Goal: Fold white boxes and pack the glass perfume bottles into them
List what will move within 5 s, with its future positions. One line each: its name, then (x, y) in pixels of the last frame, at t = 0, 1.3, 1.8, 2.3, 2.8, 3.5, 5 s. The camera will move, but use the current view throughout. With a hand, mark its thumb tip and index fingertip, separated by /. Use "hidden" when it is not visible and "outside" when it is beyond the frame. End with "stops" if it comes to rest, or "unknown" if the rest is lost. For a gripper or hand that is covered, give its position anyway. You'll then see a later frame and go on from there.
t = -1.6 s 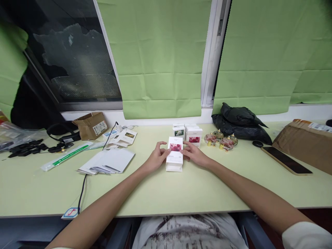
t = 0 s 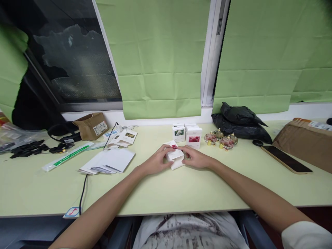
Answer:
white perfume box with pink flower picture: (174, 154) (174, 152) (174, 151) (174, 150) (174, 152) (173, 147) (178, 141)
left hand: (173, 163)/(177, 151) (176, 168)/(178, 152) (174, 158)/(179, 151) (173, 156)/(178, 152) (171, 151)/(173, 147) (170, 152)/(167, 140) (171, 152)/(171, 144)
right hand: (183, 162)/(176, 147) (181, 162)/(176, 149) (179, 157)/(176, 149) (180, 156)/(179, 156) (180, 153)/(180, 153) (182, 153)/(179, 142) (182, 155)/(179, 152)

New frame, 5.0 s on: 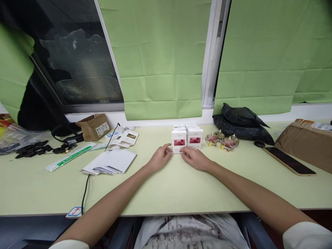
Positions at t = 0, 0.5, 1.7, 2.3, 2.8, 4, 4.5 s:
plain white folding cardboard insert: (121, 160) (121, 160) (152, 157) (158, 160) (160, 150) (171, 153) (171, 153)
left hand: (172, 153)/(172, 145) (171, 153)/(173, 146) (158, 147)/(158, 144) (162, 150)/(155, 153) (156, 138)/(157, 146) (162, 142)/(168, 143) (161, 142)/(168, 143)
right hand: (183, 155)/(180, 153) (184, 154)/(182, 153) (184, 156)/(181, 156) (184, 157)/(181, 156) (182, 158)/(181, 160) (182, 158)/(181, 145) (179, 159)/(179, 155)

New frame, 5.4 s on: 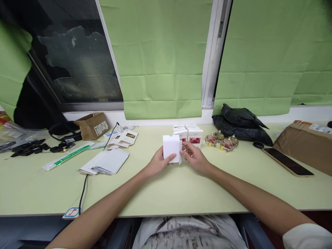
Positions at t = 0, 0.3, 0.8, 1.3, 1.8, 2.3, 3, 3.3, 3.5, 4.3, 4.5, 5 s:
white perfume box with pink flower picture: (183, 137) (183, 137) (183, 137) (180, 140) (178, 143) (172, 145) (176, 146) stops
plain white folding cardboard insert: (172, 149) (175, 152) (175, 153) (184, 142) (190, 138) (191, 135) (186, 142) (187, 139) (187, 139) (184, 141) stops
left hand: (176, 154)/(175, 148) (177, 156)/(178, 150) (177, 160)/(176, 150) (171, 149)/(172, 149) (174, 154)/(176, 149) (165, 149)/(166, 142) (167, 151)/(171, 143) (172, 154)/(175, 144) (171, 154)/(172, 145) (169, 151)/(171, 143) (169, 152)/(172, 145) (169, 153)/(173, 148)
right hand: (182, 152)/(180, 147) (181, 152)/(180, 152) (180, 154)/(180, 144) (190, 143)/(191, 143) (195, 139)/(197, 139) (199, 137)/(201, 136) (192, 144)/(192, 140) (194, 141)/(195, 139) (194, 141)/(195, 138) (191, 143)/(192, 143) stops

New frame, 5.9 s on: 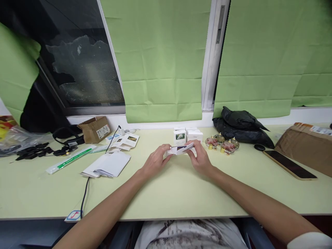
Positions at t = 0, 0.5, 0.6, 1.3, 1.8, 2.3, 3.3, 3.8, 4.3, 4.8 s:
right hand: (188, 149)/(186, 146) (187, 151)/(185, 147) (187, 150)/(185, 147) (189, 149)/(187, 146) (188, 150)/(186, 146) (188, 149)/(186, 146) (186, 150)/(184, 147) (186, 150)/(183, 142) (187, 150)/(184, 139) (189, 149)/(185, 140)

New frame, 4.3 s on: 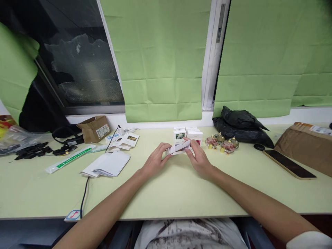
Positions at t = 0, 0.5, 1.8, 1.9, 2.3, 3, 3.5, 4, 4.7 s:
white perfume box with pink flower picture: (177, 150) (177, 150) (178, 152) (178, 152) (178, 152) (178, 152) (178, 157) stops
plain white folding cardboard insert: (182, 145) (182, 145) (179, 148) (179, 148) (179, 148) (178, 150) (178, 155) stops
left hand: (171, 155)/(173, 148) (171, 155)/(173, 148) (171, 157)/(174, 149) (171, 157)/(174, 149) (172, 157)/(174, 150) (172, 158)/(174, 152) (171, 162)/(175, 151) (171, 164)/(175, 154) (171, 163)/(172, 156)
right hand: (187, 149)/(184, 139) (189, 148)/(185, 139) (188, 149)/(186, 148) (188, 148)/(186, 148) (188, 149)/(184, 148) (186, 152)/(186, 153) (184, 162)/(186, 160) (187, 161)/(189, 162) (187, 159)/(190, 162)

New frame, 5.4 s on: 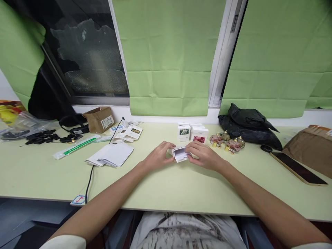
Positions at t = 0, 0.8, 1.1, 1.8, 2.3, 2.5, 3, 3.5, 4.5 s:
white perfume box with pink flower picture: (181, 154) (181, 154) (182, 154) (180, 152) (181, 156) (181, 156) (182, 154) (182, 152) (178, 145)
plain white folding cardboard insert: (181, 152) (181, 152) (182, 152) (180, 150) (181, 154) (181, 154) (181, 151) (181, 148) (178, 140)
left hand: (174, 158)/(175, 151) (174, 158)/(176, 151) (174, 158)/(175, 151) (172, 156)/(174, 149) (174, 159)/(176, 152) (174, 158)/(176, 152) (174, 157)/(176, 150) (174, 154)/(175, 149) (173, 146)/(171, 143)
right hand: (189, 156)/(185, 155) (187, 156)/(186, 155) (189, 153)/(185, 153) (191, 151)/(183, 149) (189, 152)/(186, 155) (188, 153)/(186, 155) (189, 152)/(185, 154) (189, 151)/(183, 151) (191, 147)/(188, 138)

